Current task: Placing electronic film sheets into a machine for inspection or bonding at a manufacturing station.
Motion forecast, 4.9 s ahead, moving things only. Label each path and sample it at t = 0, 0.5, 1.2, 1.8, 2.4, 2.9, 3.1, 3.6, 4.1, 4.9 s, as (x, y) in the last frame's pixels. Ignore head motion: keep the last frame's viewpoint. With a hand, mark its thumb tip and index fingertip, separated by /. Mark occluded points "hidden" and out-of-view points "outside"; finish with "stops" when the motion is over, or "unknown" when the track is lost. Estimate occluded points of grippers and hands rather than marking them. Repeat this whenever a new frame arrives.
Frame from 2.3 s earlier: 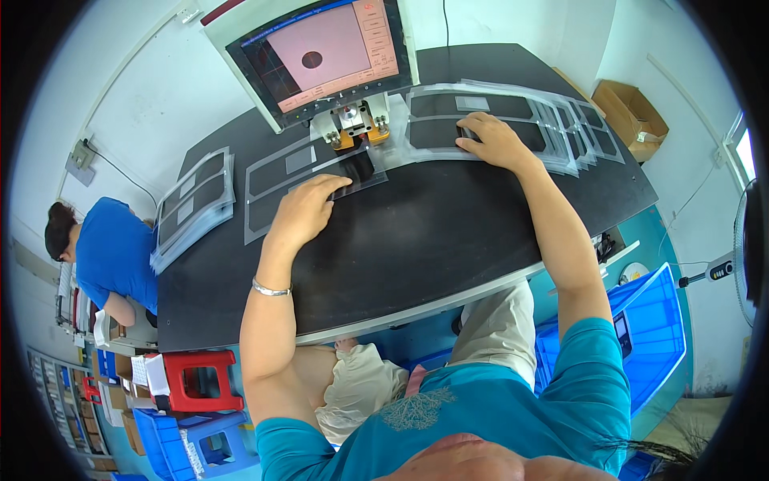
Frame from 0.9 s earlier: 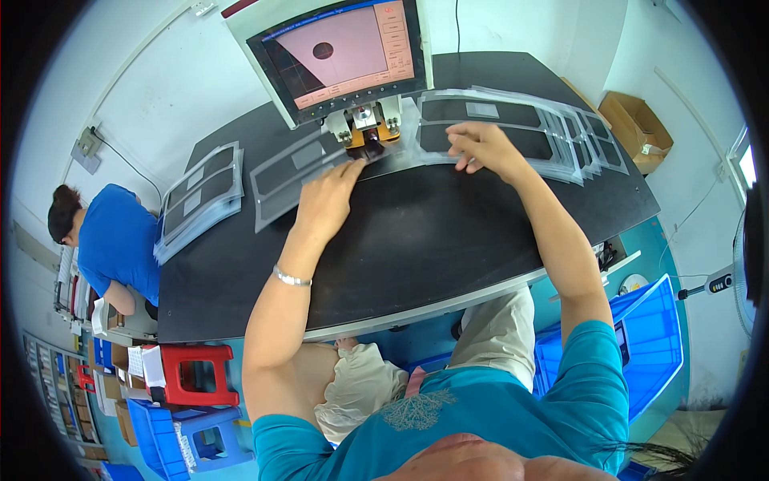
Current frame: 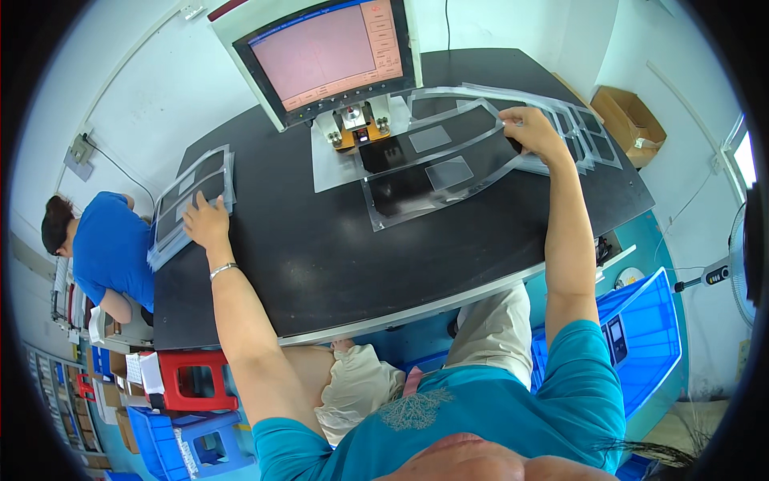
black printed film sheet: (439, 158) (435, 155) (434, 139) (434, 138) (432, 121) (434, 121) (443, 119) (472, 121) stops
black printed film sheet: (187, 196) (187, 196) (187, 196) (187, 196) (192, 193) (200, 189) (205, 184) (317, 201) (318, 197) (306, 187)
left hand: (216, 196)/(196, 188) (235, 199)/(204, 196) (232, 189)/(211, 187) (233, 192)/(212, 190) (218, 186)/(217, 188) (237, 193)/(237, 187) (226, 169)/(224, 165) (387, 221)/(399, 199) (385, 212)/(398, 188) (358, 197)/(375, 172)
right hand: (506, 125)/(500, 117) (503, 127)/(497, 116) (495, 123)/(497, 105) (492, 123)/(494, 106) (490, 117)/(497, 100) (487, 117)/(495, 101) (496, 119)/(500, 98) (470, 127)/(474, 107) (454, 140)/(456, 122) (450, 147)/(454, 126)

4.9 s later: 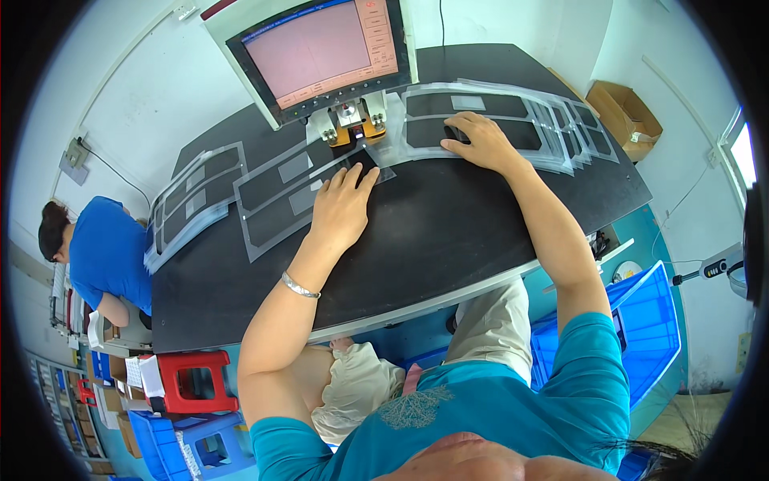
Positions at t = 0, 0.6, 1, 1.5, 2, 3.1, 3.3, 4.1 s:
black printed film sheet: (302, 185) (303, 181) (299, 173) (291, 163) (290, 163) (431, 155) (430, 154) (429, 137)
black printed film sheet: (196, 191) (196, 191) (196, 191) (196, 191) (196, 191) (196, 191) (197, 190) (250, 181)
left hand: (354, 194)/(371, 168) (353, 190)/(365, 163) (335, 191)/(353, 172) (324, 179)/(343, 152) (322, 177)/(342, 154) (231, 205)/(237, 181) (227, 192)/(233, 173) (291, 179)/(306, 157)
right hand: (447, 142)/(450, 121) (446, 143)/(450, 124) (448, 143)/(451, 123) (447, 143)/(451, 125) (443, 135)/(444, 121) (491, 127)/(485, 114) (490, 128)/(484, 112) (489, 119)/(487, 101)

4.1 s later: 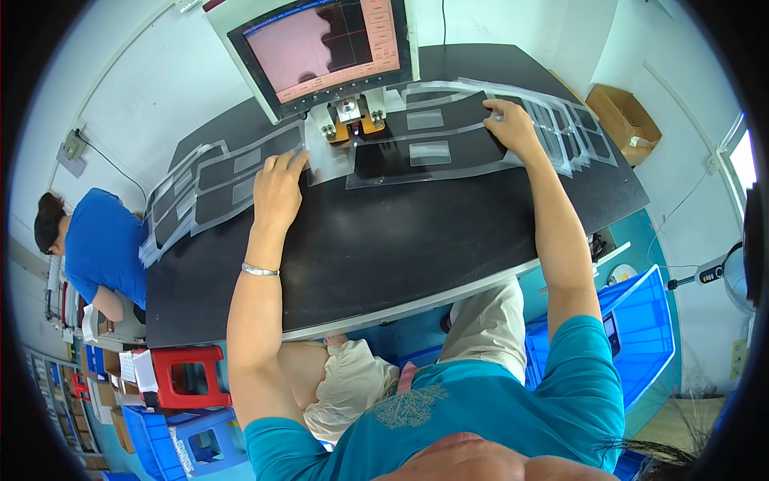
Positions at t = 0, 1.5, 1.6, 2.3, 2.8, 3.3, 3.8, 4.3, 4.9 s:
black printed film sheet: (428, 135) (430, 114) (429, 114) (476, 113) stops
black printed film sheet: (248, 176) (258, 188) (257, 188) (306, 187) (306, 188) (298, 175) (298, 174) (287, 157) (286, 156)
left hand: (288, 174)/(304, 152) (304, 192)/(320, 166) (305, 191)/(320, 166) (363, 210)/(380, 185) (363, 206)/(379, 177) (365, 183)/(369, 160) (350, 190)/(357, 170) (326, 169)/(341, 148) (330, 162)/(340, 147)
right hand: (489, 119)/(487, 101) (485, 111)/(492, 92) (485, 111)/(493, 90) (495, 118)/(498, 95) (469, 127)/(468, 104) (456, 143)/(455, 120) (456, 143)/(455, 121) (456, 143)/(455, 123) (451, 137)/(447, 116)

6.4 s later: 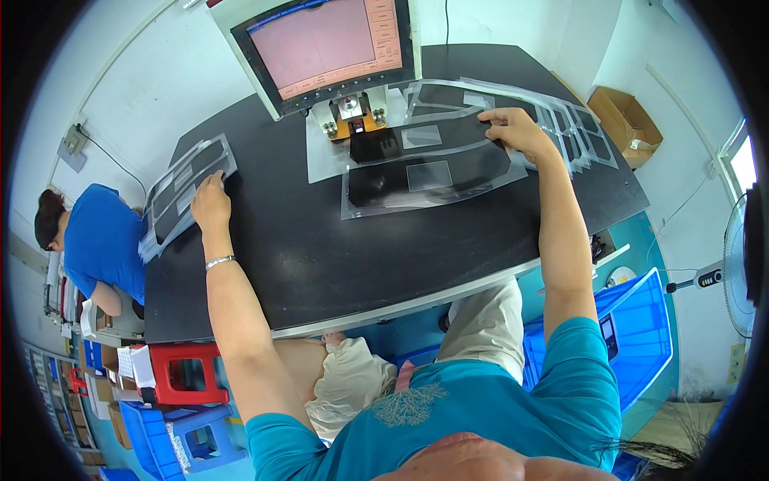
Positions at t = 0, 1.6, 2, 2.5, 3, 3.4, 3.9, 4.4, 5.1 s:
black printed film sheet: (425, 155) (427, 136) (432, 118) (433, 120) (443, 116) (477, 117) stops
black printed film sheet: (186, 189) (252, 180) (259, 183) (259, 184) (267, 185) (304, 189) (305, 186) (300, 178) (297, 167)
left hand: (217, 184)/(219, 172) (306, 181)/(317, 163) (316, 182)/(324, 165) (317, 184)/(324, 166) (328, 187)/(336, 170) (366, 208)/(381, 188) (371, 206)/(382, 183) (358, 203)/(372, 181) (348, 187)/(366, 163)
right hand: (489, 134)/(480, 120) (488, 120)/(487, 101) (492, 109)/(499, 90) (492, 110)/(498, 91) (498, 110)/(504, 83) (504, 114)/(512, 91) (464, 134)/(463, 111) (464, 137)/(464, 119) (464, 138)/(464, 120)

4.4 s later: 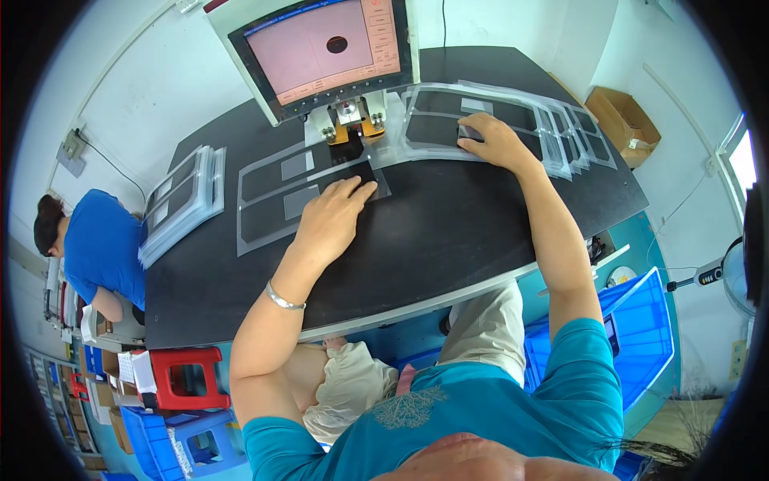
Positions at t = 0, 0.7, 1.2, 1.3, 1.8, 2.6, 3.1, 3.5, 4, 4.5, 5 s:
black printed film sheet: (299, 184) (298, 172) (298, 173) (297, 172) (289, 155) (292, 165) (421, 165) (427, 158) (427, 158) (427, 143) (428, 139)
left hand: (358, 208)/(372, 186) (348, 192)/(365, 168) (332, 198)/(348, 181) (331, 197)/(349, 181) (334, 168)/(343, 154) (328, 176)/(347, 156) (330, 167)/(328, 152) (209, 194)/(193, 188) (204, 194)/(186, 192) stops
right hand: (463, 141)/(462, 122) (463, 141)/(462, 123) (463, 142)/(463, 124) (463, 142)/(463, 124) (463, 141)/(463, 124) (439, 141)/(435, 130) (481, 133)/(473, 118) (490, 131)/(482, 117) (487, 131)/(481, 115) (487, 124)/(485, 105) (487, 123)/(486, 104)

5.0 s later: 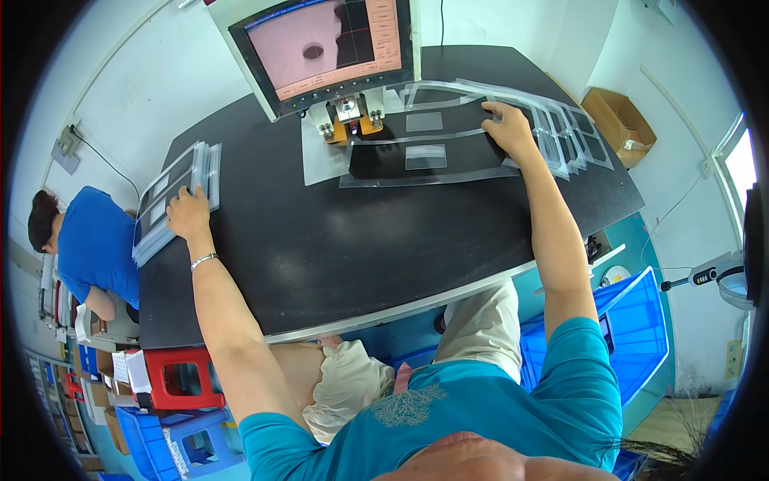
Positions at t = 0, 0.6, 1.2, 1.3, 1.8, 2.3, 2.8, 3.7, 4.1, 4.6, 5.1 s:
black printed film sheet: (425, 137) (428, 132) (428, 120) (429, 120) (429, 119) (469, 119) stops
black printed film sheet: (161, 198) (165, 199) (172, 194) (182, 185) (254, 193) (300, 195) (305, 188) (295, 170) (295, 169) (289, 149) (285, 151)
left hand: (198, 187)/(184, 191) (203, 187)/(188, 186) (191, 183)/(187, 179) (205, 169)/(200, 161) (307, 182)/(313, 166) (357, 215)/(375, 186) (368, 212)/(380, 184) (344, 189)/(362, 162) (344, 192)/(355, 173) (330, 162)/(344, 143) (328, 160)/(339, 146)
right hand: (485, 122)/(485, 103) (487, 118)/(488, 100) (489, 113)/(493, 94) (489, 113)/(492, 94) (488, 113)/(493, 94) (526, 118)/(534, 98) (461, 130)/(460, 109) (456, 144)/(455, 123) stops

